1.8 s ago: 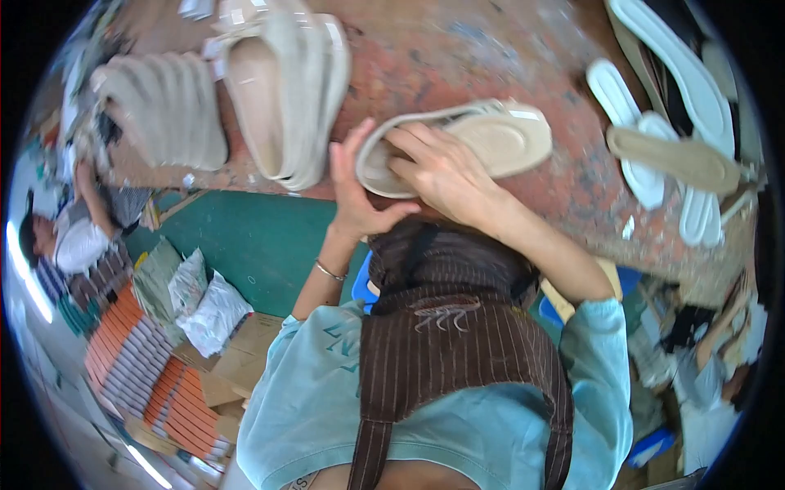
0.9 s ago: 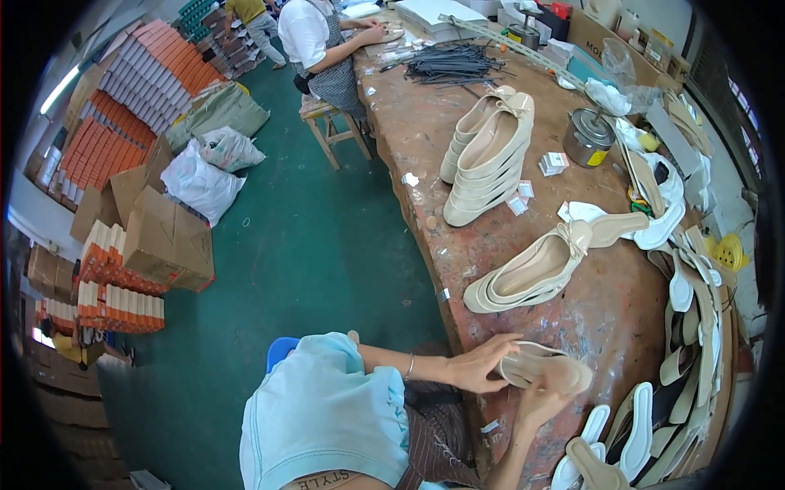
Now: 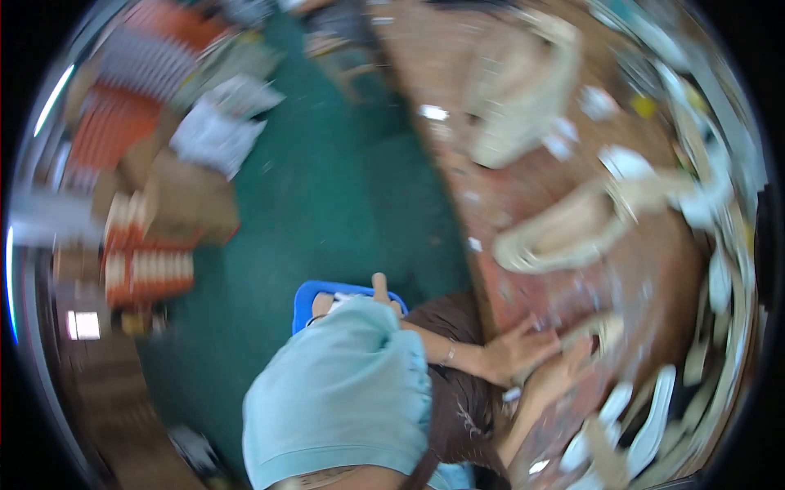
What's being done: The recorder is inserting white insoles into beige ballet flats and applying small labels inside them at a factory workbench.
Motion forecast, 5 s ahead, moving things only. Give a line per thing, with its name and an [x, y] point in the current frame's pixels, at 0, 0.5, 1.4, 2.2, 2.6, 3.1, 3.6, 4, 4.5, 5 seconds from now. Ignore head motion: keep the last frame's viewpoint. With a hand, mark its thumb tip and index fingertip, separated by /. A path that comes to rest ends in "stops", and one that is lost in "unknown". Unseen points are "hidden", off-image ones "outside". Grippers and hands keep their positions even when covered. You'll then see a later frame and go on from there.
beige ballet flat with bow: [574, 348] [577, 342] [572, 343] [609, 214] [598, 206] [585, 198] [590, 204] [589, 204] [583, 212] [584, 200]
left hand: [527, 385]/[552, 342] [533, 385]/[564, 336] [527, 378]/[549, 335] [553, 235]/[543, 220] [535, 246]/[522, 230] [570, 243]/[560, 224] [555, 262]/[552, 247] [561, 258]/[550, 244] [551, 256]/[541, 204] [595, 404]/[625, 366]
right hand: [561, 351]/[584, 338] [571, 336]/[596, 318] [567, 335]/[579, 332] [589, 448]/[610, 431] [586, 430]/[611, 430] [631, 368]/[646, 361] [610, 411]/[617, 412] [601, 400]/[606, 399] [607, 356]/[611, 347] [622, 345]/[624, 330]

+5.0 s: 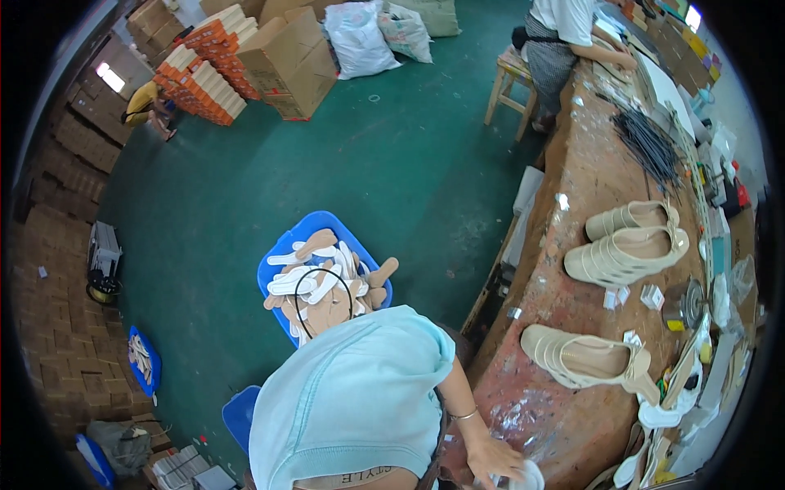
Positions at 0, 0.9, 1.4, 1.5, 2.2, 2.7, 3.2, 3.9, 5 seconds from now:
beige ballet flat with bow: outside outside outside outside outside outside [508, 447] [505, 422] [508, 423]
white insole with beige top: hidden outside outside outside outside outside outside [504, 440] [517, 438]
white insole with beige top: hidden [486, 477] [523, 454] [515, 452] [480, 489] outside stops
left hand: outside/[526, 481] [530, 453]/[487, 470] [508, 452]/[508, 450] [509, 452]/[495, 450] outside outside [491, 416]/[499, 414] [470, 403]/[537, 378] [479, 405]/[513, 399]
right hand: [532, 467]/[537, 459] outside outside outside outside outside/[457, 489] outside [483, 405]/[497, 400] [490, 427]/[513, 423]

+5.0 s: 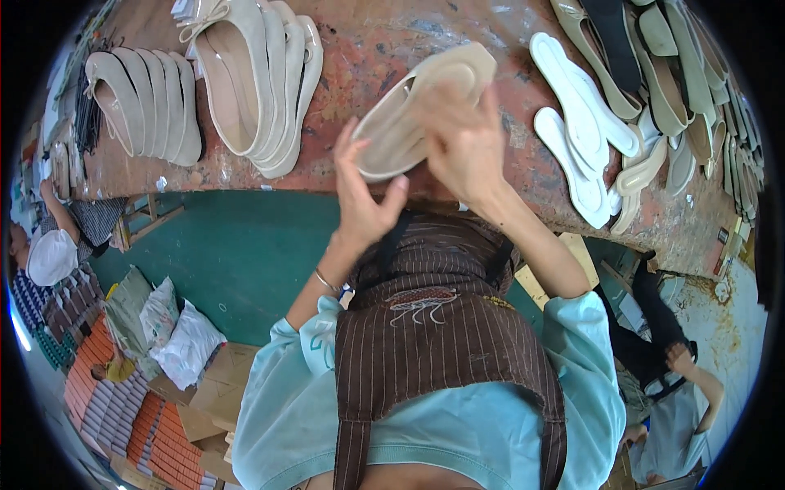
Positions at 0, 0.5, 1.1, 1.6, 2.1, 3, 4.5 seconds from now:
beige ballet flat with bow: [411, 122] [444, 111] [440, 114] [438, 116] [444, 111] [396, 119] [186, 143]
stack of nested beige flats: [278, 88] [278, 88] [278, 88] [278, 88] [278, 88] [278, 88] [233, 130]
white insole with beige top: [423, 110] [449, 159] [439, 161] hidden hidden hidden [204, 163]
left hand: [400, 175]/[368, 137] [461, 191]/[404, 142] [462, 187]/[409, 134] [467, 193]/[410, 136] [464, 186]/[407, 132] [393, 171]/[386, 161] [268, 183]/[210, 206]
right hand: [432, 137]/[415, 103] [447, 185]/[442, 168] [431, 100]/[432, 88] [431, 135]/[423, 96] [426, 113]/[437, 80] [499, 114]/[475, 90] [429, 66]/[402, 49]

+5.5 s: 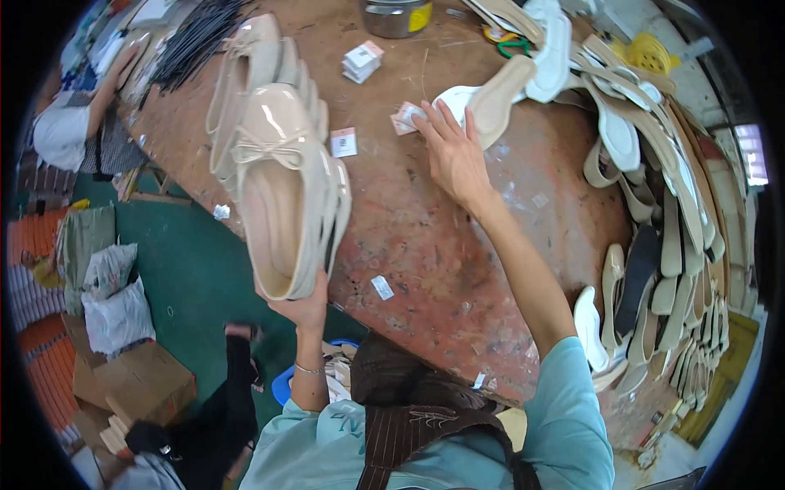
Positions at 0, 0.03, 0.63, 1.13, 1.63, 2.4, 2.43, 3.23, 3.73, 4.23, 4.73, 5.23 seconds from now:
beige ballet flat with bow: [278, 194] [277, 189] [266, 108] [285, 124] stops
stack of nested beige flats: [315, 208] [316, 206] [283, 144] [302, 170] stops
beige ballet flat with bow: [604, 160] [604, 160] [604, 160] [604, 160] [547, 288] [472, 319] [472, 319] [472, 322] [471, 318] [492, 313] [492, 306] [495, 303]
white insole with beige top: [589, 328] [589, 328] [585, 326] [622, 364] [608, 392] [485, 323] [484, 322] [483, 322] [481, 321] [494, 326] [486, 316] [497, 306]
beige insole: [499, 100] [503, 104] [502, 121] stops
white insole: [457, 105] [466, 110] [461, 137] stops
left hand: [322, 265]/[262, 260] [318, 259]/[260, 255] [297, 192]/[237, 172] [583, 202]/[602, 175] [511, 312]/[510, 304] [438, 348]/[419, 288] [438, 348]/[418, 289] [439, 356]/[421, 281] [425, 313]/[428, 303] [467, 352]/[456, 311] [473, 353]/[456, 313] [470, 345]/[455, 311]
right hand: [438, 147]/[421, 121] [447, 155]/[430, 128] [570, 345]/[587, 338] [603, 363]/[614, 361] [614, 396]/[615, 364] [441, 333]/[441, 321] [437, 331]/[438, 319] [434, 334]/[435, 313] [456, 336]/[445, 319] [503, 301]/[517, 284] [492, 303]/[499, 275] [466, 318]/[497, 299]

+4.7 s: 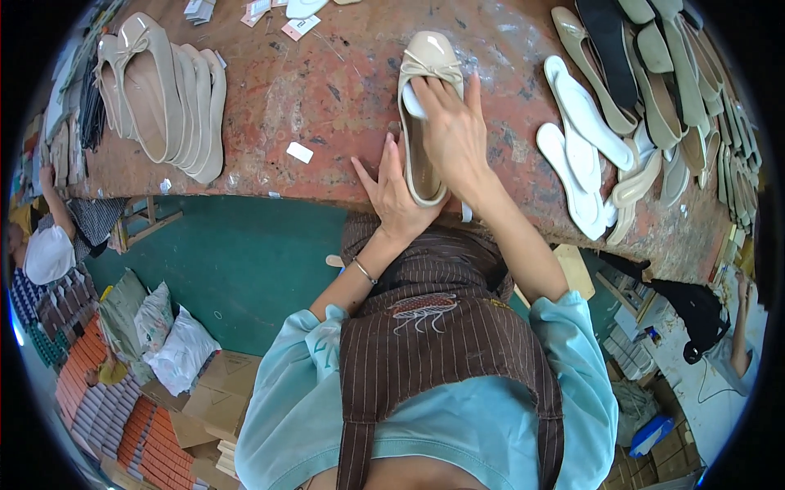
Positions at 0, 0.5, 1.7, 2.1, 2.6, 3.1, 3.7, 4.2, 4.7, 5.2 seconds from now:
beige ballet flat with bow: [428, 116] [430, 111] [297, 116] stops
beige ballet flat with bow: [608, 49] [608, 49] [608, 49] [612, 37] [562, 14] [541, 31] [458, 108] [408, 138] [418, 135] [421, 141]
white insole with beige top: [423, 129] [427, 111] hidden [296, 130] stops
white insole with beige top: [591, 116] [591, 116] [579, 117] [662, 194] [639, 221] [602, 195] [597, 175] [495, 138] [440, 138] [436, 142]
left hand: [453, 187]/[389, 142] [445, 180]/[390, 141] [352, 125]/[319, 106] [603, 98]/[624, 99] [582, 62]/[586, 56] [590, 99]/[577, 60] [393, 175]/[411, 166] [354, 177]/[366, 161] [384, 175]/[313, 116] [383, 179]/[324, 114]
right hand: [433, 116]/[420, 82] [413, 146]/[431, 106] [585, 144]/[595, 126] [651, 229]/[655, 215] [645, 238]/[637, 215] [623, 206]/[608, 165] [628, 184]/[601, 145] [467, 164]/[452, 141] [401, 167]/[388, 152] [392, 171]/[370, 150]

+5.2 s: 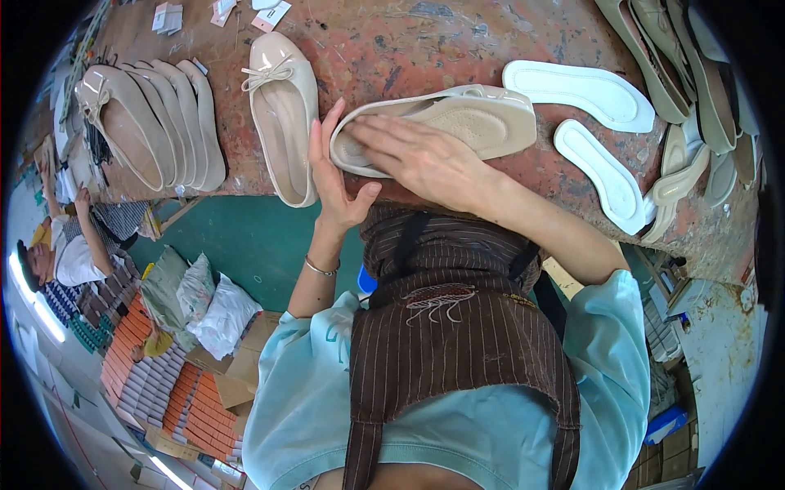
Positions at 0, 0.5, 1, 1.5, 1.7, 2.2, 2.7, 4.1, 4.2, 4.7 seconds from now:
beige ballet flat with bow: [423, 132] [420, 128] [430, 100] [439, 93] [440, 92] [444, 90] [288, 93] [263, 121] stops
beige ballet flat with bow: [644, 59] [644, 59] [644, 59] [644, 59] [644, 59] [644, 59] [644, 59] [628, 41] [552, 49] [436, 134]
white insole with beige top: [442, 130] [436, 126] [428, 111] [433, 110] [431, 104] hidden hidden hidden hidden hidden
white insole with beige top: [579, 93] [579, 93] [579, 93] [579, 93] [579, 93] [579, 93] [584, 86] [634, 222] [637, 216] [552, 168]
left hand: [382, 179]/[311, 113] [359, 146]/[354, 131] [448, 174]/[396, 132] [471, 165]/[397, 120] [477, 167]/[402, 121] [477, 167]/[400, 121] [334, 152]/[291, 144] [626, 116]/[616, 67] [532, 127]/[520, 88] [377, 181]/[394, 174]
right hand: [396, 163]/[370, 141] [411, 165]/[393, 145] [429, 82]/[455, 19] [434, 85]/[415, 45] [435, 91]/[432, 48] [422, 82]/[429, 42] [554, 101]/[551, 71] [670, 244]/[668, 195] [676, 240]/[666, 188] [528, 189]/[523, 155]

